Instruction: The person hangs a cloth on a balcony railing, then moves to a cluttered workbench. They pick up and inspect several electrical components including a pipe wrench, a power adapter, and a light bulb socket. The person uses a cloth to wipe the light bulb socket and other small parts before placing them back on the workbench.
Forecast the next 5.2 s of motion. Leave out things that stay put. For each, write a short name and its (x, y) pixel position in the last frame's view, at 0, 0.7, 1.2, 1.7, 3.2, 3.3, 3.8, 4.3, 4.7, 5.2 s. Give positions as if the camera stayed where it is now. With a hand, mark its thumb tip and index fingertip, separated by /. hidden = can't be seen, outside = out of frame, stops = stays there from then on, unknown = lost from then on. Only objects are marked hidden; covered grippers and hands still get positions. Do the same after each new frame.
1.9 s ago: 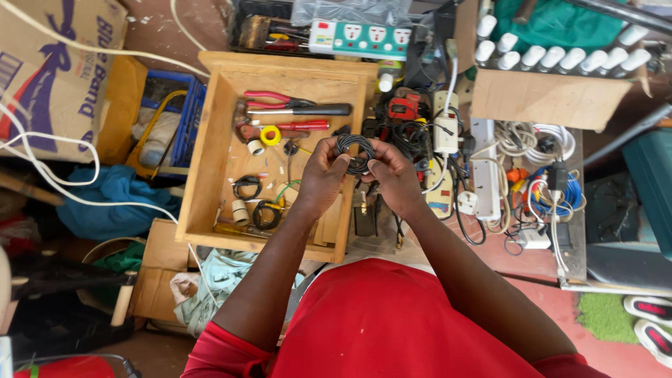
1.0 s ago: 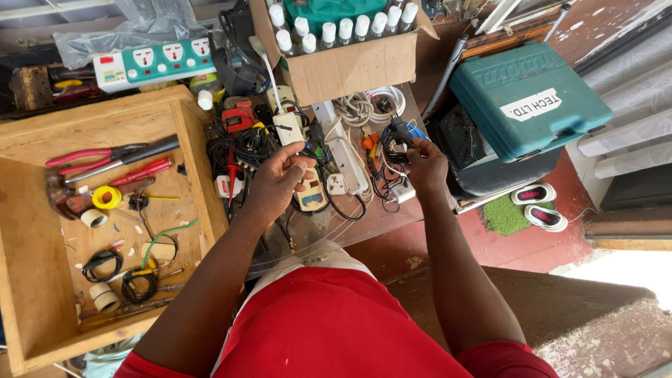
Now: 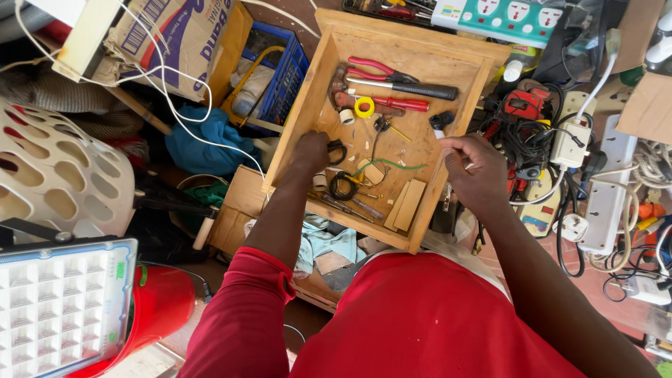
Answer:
small black cable coil: (333, 152) (372, 131) (492, 162) (585, 171) hidden hidden hidden hidden hidden hidden
coiled cable with yellow plugs: (343, 187) (343, 187) (343, 187) (343, 187) (343, 187) (343, 187) (341, 202) (362, 173) (513, 153) outside
cream light bulb socket: (319, 182) (319, 182) (319, 182) (319, 182) hidden hidden (322, 191) (329, 170) (401, 172) (509, 197)
left hand: (324, 153)/(326, 143) (366, 136)/(358, 126) (439, 162)/(453, 126) (503, 162)/(527, 132) (344, 149)/(351, 136) (336, 160)/(342, 150) (326, 190)/(321, 180) (333, 166)/(337, 157) (388, 165)/(397, 150) (468, 183)/(476, 166)
right hand: (446, 150)/(442, 144) (429, 152)/(428, 141) (480, 151)/(479, 134) (536, 156)/(541, 139) (420, 173)/(419, 163) (397, 183)/(395, 174) (360, 208)/(363, 196) (386, 171)/(389, 165) (488, 167)/(483, 159) (630, 193)/(624, 193)

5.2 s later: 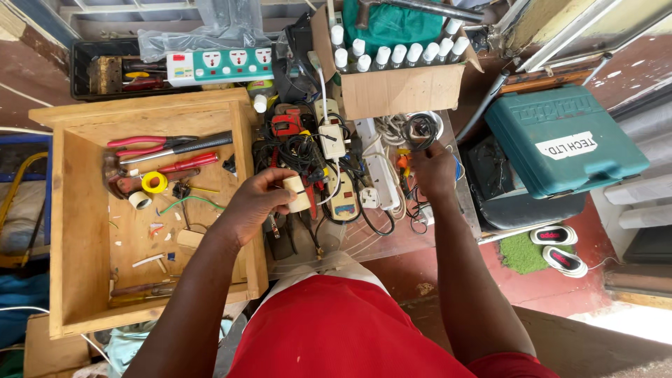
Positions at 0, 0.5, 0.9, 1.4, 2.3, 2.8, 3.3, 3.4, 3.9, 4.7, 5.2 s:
coiled cable with yellow plugs: (420, 131) (431, 139) hidden hidden hidden hidden hidden hidden hidden hidden hidden
cream light bulb socket: (296, 193) (335, 182) (335, 191) (315, 198) (292, 201) (287, 197) (290, 194) (290, 194) (293, 186) (295, 185) (301, 187)
left hand: (292, 194)/(296, 177) (335, 197)/(334, 176) (342, 194)/(338, 181) (321, 198)/(325, 184) (304, 202)/(313, 198) (304, 197)/(307, 191) (291, 194)/(303, 186) (290, 193)/(302, 185) (292, 190)/(306, 185) (294, 185)/(302, 181) (302, 187)/(309, 181)
right hand: (410, 146)/(408, 147) (388, 170)/(391, 161) (347, 204)/(346, 184) (341, 182)/(335, 192) (327, 192)/(320, 205) (316, 202)/(316, 194) (299, 213)/(304, 191) (301, 214)/(306, 197) (302, 205)/(304, 193) (310, 198)/(314, 185) (318, 199)/(322, 183)

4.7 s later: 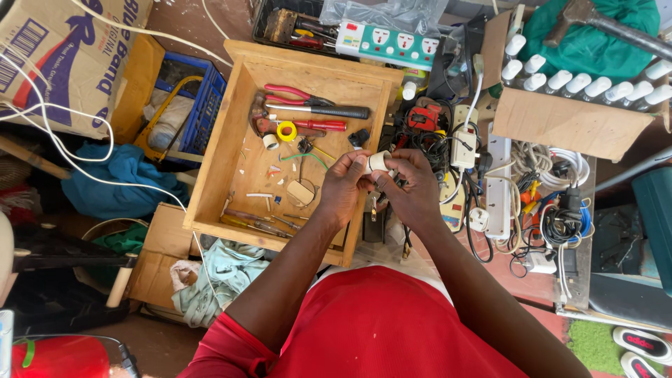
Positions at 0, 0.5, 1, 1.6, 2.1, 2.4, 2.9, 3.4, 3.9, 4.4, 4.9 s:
cream light bulb socket: (378, 163) (383, 168) (385, 170) (386, 163) (384, 173) (380, 179) (246, 166) (211, 190) (244, 182) (265, 187) (291, 196)
light blue cloth: (218, 281) (218, 281) (218, 281) (218, 281) (218, 281) (218, 281) (218, 281) (237, 263) (180, 261) (207, 251) (217, 252)
left hand: (362, 157)/(370, 155) (370, 163)/(377, 157) (375, 163)/(371, 150) (384, 167)/(386, 160) (391, 193)/(384, 152) (378, 200)/(370, 155) (263, 180)/(235, 154) (227, 200)/(194, 173) (254, 198)/(228, 164) (276, 203)/(258, 163) (291, 213)/(279, 165)
right hand: (377, 177)/(384, 164) (385, 181)/(393, 164) (386, 184)/(396, 162) (398, 176)/(396, 173) (399, 164)/(395, 166) (388, 163)/(380, 169) (284, 236)/(284, 237) (270, 261)/(266, 238) (241, 177)/(236, 159) (288, 172)/(278, 155) (287, 180)/(296, 175)

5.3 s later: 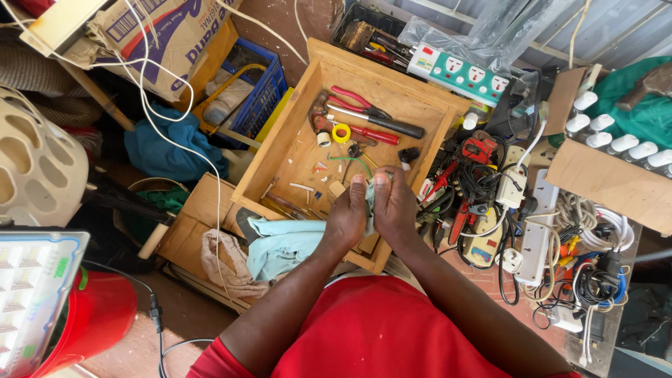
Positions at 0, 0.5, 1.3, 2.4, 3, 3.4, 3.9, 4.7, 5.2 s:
cream light bulb socket: (366, 195) (369, 188) (354, 185) (350, 183) (362, 178) (362, 178) (366, 186) (359, 175) (371, 182)
light blue cloth: (294, 242) (306, 241) (320, 237) (338, 228) (338, 236) (345, 239) (340, 240) (342, 221) (303, 251)
left hand: (361, 178)/(366, 192) (381, 191)/(361, 178) (367, 181)/(362, 174) (351, 170)/(353, 178) (349, 158)/(354, 175) (361, 170)/(358, 166) (365, 174)/(362, 170) (339, 165)/(349, 164) (368, 192)/(373, 165)
right hand: (381, 175)/(380, 173) (389, 169)/(371, 175) (374, 164)/(361, 169) (373, 168)/(367, 170) (364, 183)/(375, 172) (379, 167)/(366, 172) (382, 176)/(371, 182) (359, 186)/(362, 177) (370, 179)/(363, 179)

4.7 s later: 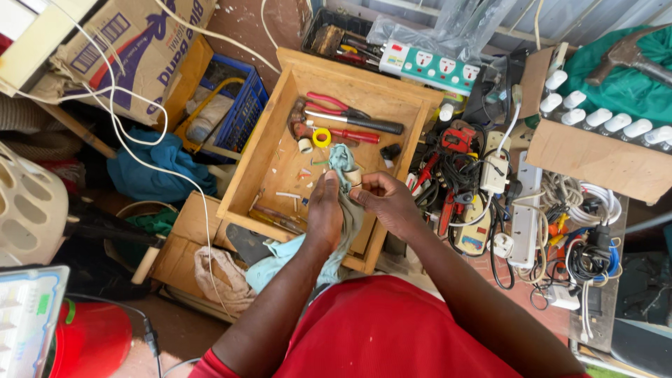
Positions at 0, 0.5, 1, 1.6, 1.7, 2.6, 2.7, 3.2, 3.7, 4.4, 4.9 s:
cream light bulb socket: (354, 180) (367, 185) (361, 185) (356, 189) (360, 184) (363, 180) (369, 173) (359, 183) (361, 178) (358, 183) (377, 177)
light blue cloth: (336, 226) (294, 257) (305, 255) (305, 257) (300, 258) (327, 225) (337, 228) (334, 236) (334, 245) (337, 239) (336, 228)
left hand: (332, 172)/(344, 170) (362, 195)/(364, 168) (361, 193)/(352, 162) (367, 199)/(348, 186) (366, 200)/(353, 172) (327, 175)/(329, 163) (347, 182)/(346, 159) (352, 183)/(358, 179) (351, 177)/(357, 176) (344, 170)/(349, 175) (320, 171)/(335, 165)
right hand: (355, 190)/(358, 181) (365, 182)/(359, 183) (363, 181)/(360, 193) (365, 184)/(362, 190) (364, 183)/(361, 190) (385, 174)/(377, 163) (379, 173)/(372, 157) (366, 183)/(364, 178) (369, 181)/(364, 175) (361, 186)/(354, 176) (390, 179)/(375, 165)

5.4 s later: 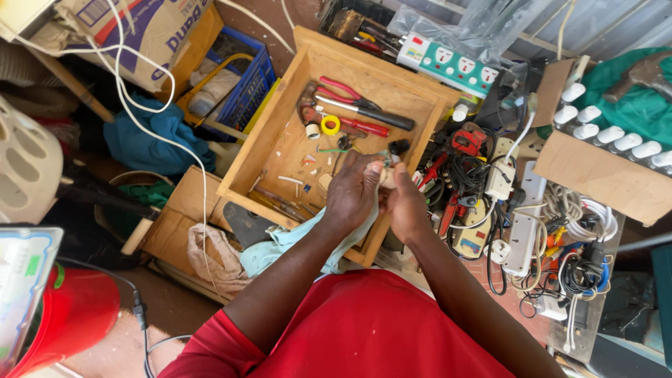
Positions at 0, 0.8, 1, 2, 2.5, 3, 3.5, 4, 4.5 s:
cream light bulb socket: (386, 176) (387, 197) hidden hidden hidden (392, 160) (377, 146) (351, 139) hidden
light blue cloth: (310, 242) (344, 241) (314, 242) (344, 231) (343, 228) (349, 210) (343, 218) (355, 207) (339, 232)
left hand: (380, 166)/(379, 158) (390, 154)/(385, 177) (388, 150)/(383, 168) (386, 139)/(374, 147) (372, 131)/(368, 144) (350, 130)/(366, 135) (378, 146)/(374, 132) (345, 140)/(352, 131) (373, 160)/(379, 147)
right hand: (403, 165)/(382, 166) (393, 178)/(386, 196) (397, 175)/(384, 184) (387, 160)/(372, 171) (383, 158)/(372, 168) (401, 141)/(389, 156) (398, 146)/(377, 145) (412, 150)/(411, 148) (382, 151)/(382, 137)

